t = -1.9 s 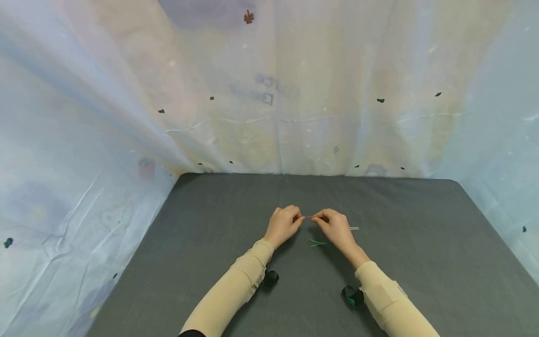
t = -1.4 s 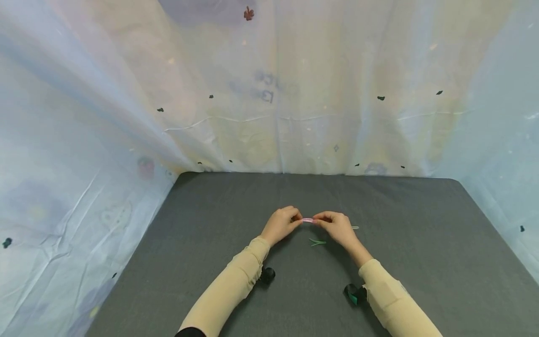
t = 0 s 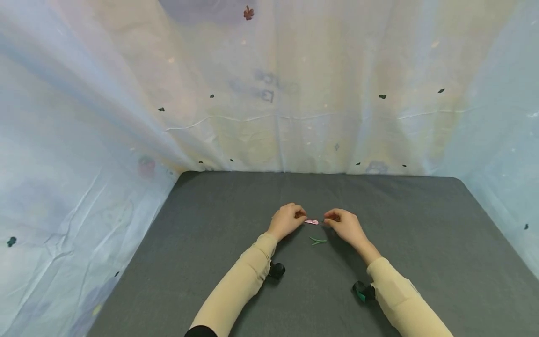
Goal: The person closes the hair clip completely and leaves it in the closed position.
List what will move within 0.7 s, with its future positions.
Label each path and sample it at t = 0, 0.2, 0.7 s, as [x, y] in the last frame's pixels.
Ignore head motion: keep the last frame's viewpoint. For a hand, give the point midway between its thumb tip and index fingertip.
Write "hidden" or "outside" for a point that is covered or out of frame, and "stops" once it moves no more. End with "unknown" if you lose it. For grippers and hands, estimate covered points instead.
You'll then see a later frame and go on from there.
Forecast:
left hand: [304, 218] [313, 217] [329, 227]
right hand: [323, 219] [333, 220] [353, 226]

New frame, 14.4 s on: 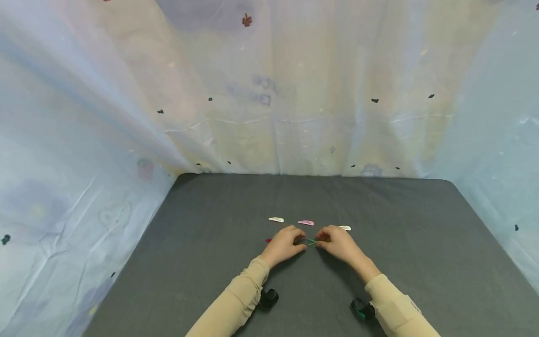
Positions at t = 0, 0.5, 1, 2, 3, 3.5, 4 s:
left hand: [303, 243] [308, 246] [306, 239] [302, 235] [302, 245] [303, 245] [317, 243]
right hand: [314, 244] [314, 244] [313, 241] [310, 236] [309, 246] [312, 243] [336, 240]

